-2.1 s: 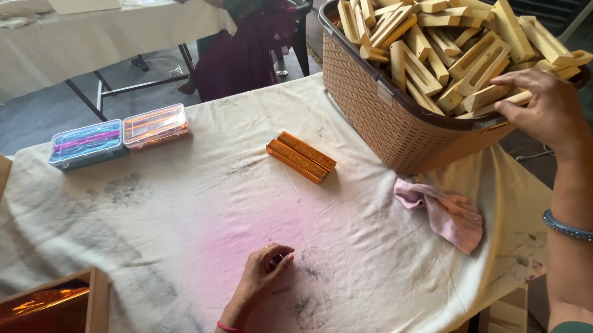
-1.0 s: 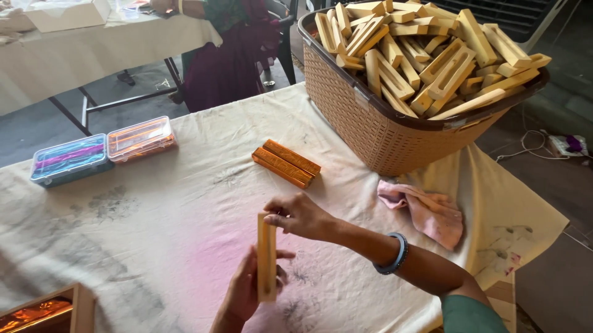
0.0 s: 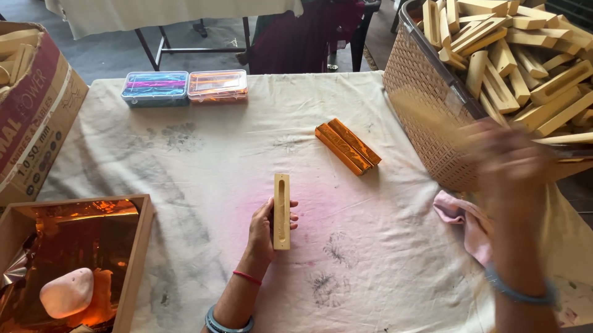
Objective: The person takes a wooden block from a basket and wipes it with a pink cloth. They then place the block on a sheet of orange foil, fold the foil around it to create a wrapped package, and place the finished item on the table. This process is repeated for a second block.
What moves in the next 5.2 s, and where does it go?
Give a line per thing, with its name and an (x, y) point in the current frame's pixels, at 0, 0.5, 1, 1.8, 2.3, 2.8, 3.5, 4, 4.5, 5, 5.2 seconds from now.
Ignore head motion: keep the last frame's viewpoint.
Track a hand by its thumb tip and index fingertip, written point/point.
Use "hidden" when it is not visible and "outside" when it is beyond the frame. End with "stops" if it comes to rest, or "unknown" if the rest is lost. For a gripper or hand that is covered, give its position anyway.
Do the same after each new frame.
grooved wooden block: (282, 212) (272, 204) (262, 198) (274, 194) (288, 204) (261, 184) (265, 180) (273, 174) (263, 174) (283, 215) (260, 177)
grooved wooden block: (434, 120) (307, 204) stops
pink cloth: (468, 224) (480, 227) (442, 201) (269, 190) (292, 178) (255, 227) (265, 219) (258, 216) (256, 225) (286, 197) (259, 229)
left hand: (268, 197)/(289, 199) (260, 192)/(275, 191) (249, 190)/(257, 178) (265, 186)/(272, 173) (282, 190)/(292, 180) (250, 180)/(258, 167) (262, 181)/(266, 167) (253, 185)/(283, 185) (237, 187)/(276, 180) (269, 194)/(298, 197) (232, 189)/(272, 183)
right hand: (482, 144)/(478, 137) (405, 197)/(408, 189) (450, 212)/(453, 198) (272, 180)/(274, 172) (290, 175)/(294, 169) (264, 221)/(262, 211) (270, 210)/(273, 199) (262, 217)/(261, 191) (265, 210)/(260, 194) (279, 189)/(286, 172) (264, 216)/(261, 204)

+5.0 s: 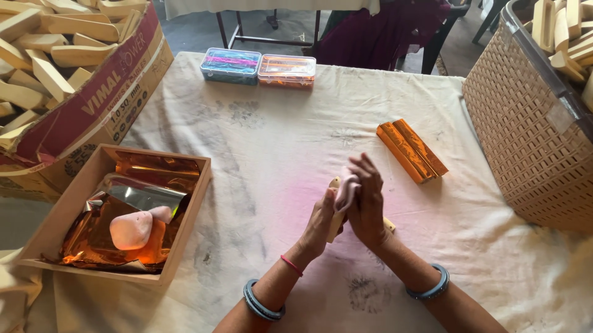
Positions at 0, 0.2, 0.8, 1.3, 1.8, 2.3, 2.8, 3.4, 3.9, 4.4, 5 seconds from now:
grooved wooden block: (335, 213) (318, 172) (350, 206) (309, 172) (352, 202) (346, 194) (341, 203) (336, 178) (329, 174) (334, 197) (319, 178)
pink cloth: (347, 193) (313, 220) (380, 174) (312, 224) (376, 172) (382, 166) (349, 187) (341, 201) (323, 216) (340, 186) (318, 220)
left hand: (327, 189)/(351, 198) (290, 178)/(328, 180) (350, 200)/(359, 206) (296, 174)/(319, 182) (343, 195)/(357, 206) (344, 193)/(350, 188) (338, 194)/(349, 187) (325, 183)/(334, 168) (310, 180)/(323, 165) (325, 181)/(344, 182) (307, 177)/(316, 161)
right hand: (337, 186)/(347, 170) (316, 210)/(315, 198) (360, 176)/(372, 160) (312, 227)/(309, 205) (362, 175)/(373, 160) (373, 171)/(378, 159) (340, 190)/(350, 176) (334, 196)/(346, 180) (324, 213)/(327, 198) (349, 186)/(352, 180) (322, 219)/(321, 200)

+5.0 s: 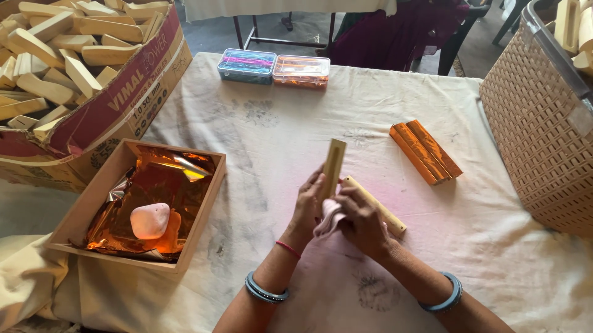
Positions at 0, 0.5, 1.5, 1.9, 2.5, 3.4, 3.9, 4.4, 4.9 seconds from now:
grooved wooden block: (331, 176) (341, 175) (349, 191) (332, 177) (352, 180) (303, 183) stops
grooved wooden block: (378, 208) (378, 208) (378, 208) (378, 208) (378, 208) (367, 201) (363, 198) (335, 194) (341, 198)
pink cloth: (329, 217) (346, 217) (373, 185) (337, 205) (334, 208) (361, 194) (383, 176) (371, 182) (363, 175)
left hand: (319, 175)/(328, 159) (340, 185)/(341, 163) (345, 188)/(354, 172) (323, 178)/(335, 165) (315, 180)/(346, 185) (351, 198)/(345, 184) (337, 189)/(339, 182) (333, 188)/(347, 182) (340, 192)/(347, 184)
right hand: (334, 217)/(333, 197) (340, 211)/(341, 196) (362, 184)/(378, 172) (328, 211)/(337, 195) (347, 210)/(342, 195) (368, 208)/(365, 179) (371, 190)/(376, 176) (364, 182)/(365, 172) (368, 180)/(358, 174)

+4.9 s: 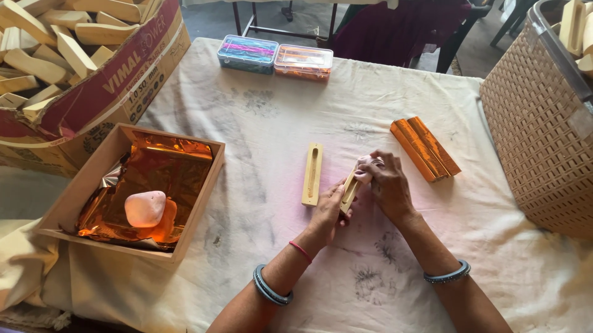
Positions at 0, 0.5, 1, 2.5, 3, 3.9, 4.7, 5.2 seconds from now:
grooved wooden block: (351, 189) (352, 189) (357, 179) (355, 167) (337, 169) (330, 167) (370, 204) (372, 206)
pink cloth: (365, 169) (360, 183) (345, 212) (386, 220) (335, 198) (331, 195) (401, 167) (396, 171)
left hand: (341, 186)/(349, 178) (339, 180)/(353, 198) (331, 179)/(345, 180) (323, 172)/(340, 166) (320, 171)/(344, 187) (312, 166)/(331, 173) (373, 212)/(368, 186) (326, 198)/(305, 182)
right hand: (370, 174)/(361, 168) (358, 184)/(356, 183) (353, 206)/(343, 207) (339, 218)/(335, 216) (344, 211)/(334, 197) (335, 216)/(334, 193) (407, 167)/(396, 160) (407, 166)/(401, 158)

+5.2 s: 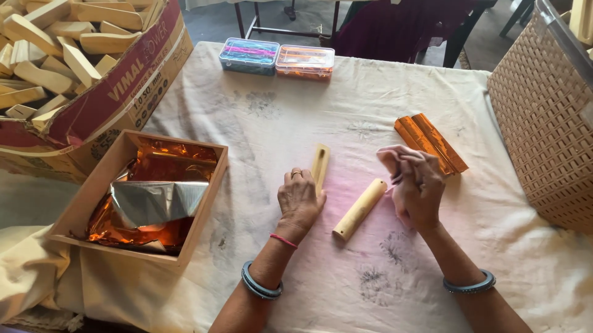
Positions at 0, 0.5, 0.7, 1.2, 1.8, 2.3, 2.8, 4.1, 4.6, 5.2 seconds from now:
grooved wooden block: (319, 170) (343, 184) (347, 188) (347, 186) (357, 183) (348, 180) (344, 173) (341, 179) (340, 181) (328, 184)
grooved wooden block: (359, 210) (359, 210) (359, 210) (359, 210) (359, 210) (359, 210) (359, 210) (359, 210) (345, 227) (329, 230)
pink cloth: (397, 168) (365, 169) (367, 171) (375, 169) (348, 199) (397, 173) (338, 193) (472, 230) (524, 271) (524, 271)
left hand: (327, 197)/(305, 181) (345, 194)/(346, 175) (349, 204)/(350, 174) (346, 205)/(351, 174) (330, 174)/(346, 176) (338, 185)/(344, 174) (325, 173)/(343, 187) (338, 185)/(336, 167) (317, 174)/(316, 167) (302, 162)/(310, 160)
right hand: (408, 163)/(402, 155) (367, 178)/(366, 165) (368, 183)/(364, 174) (361, 187)/(363, 178) (338, 214)/(333, 205) (390, 172)/(387, 159) (330, 225)/(323, 202) (472, 243)/(477, 238) (367, 214)/(348, 203) (377, 224)/(365, 209)

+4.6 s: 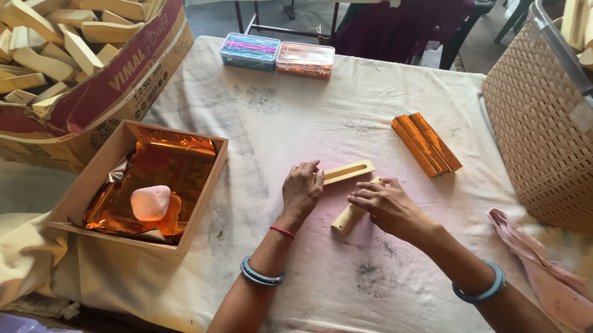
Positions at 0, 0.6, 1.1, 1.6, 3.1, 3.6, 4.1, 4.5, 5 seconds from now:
grooved wooden block: (344, 172) (342, 175) (335, 174) (327, 180) (346, 185) (344, 186) (340, 187) (361, 170) (361, 171)
grooved wooden block: (355, 210) (337, 216) (315, 185) (298, 172) (343, 173) (346, 174) (340, 177) (365, 160) (362, 163)
left hand: (318, 169)/(317, 162) (303, 156)/(311, 155) (301, 154)/(312, 156) (301, 154)/(312, 156) (358, 193)/(356, 159) (351, 184)/(348, 159) (323, 166)/(322, 154) (321, 171)/(316, 159) (322, 176)/(317, 166)
right hand: (366, 208)/(348, 197) (375, 219)/(364, 204) (364, 189)/(352, 175) (349, 182)/(333, 167) (348, 209)/(345, 192) (346, 208)/(341, 184) (351, 199)/(346, 180) (372, 186)/(376, 168) (371, 188)/(380, 164)

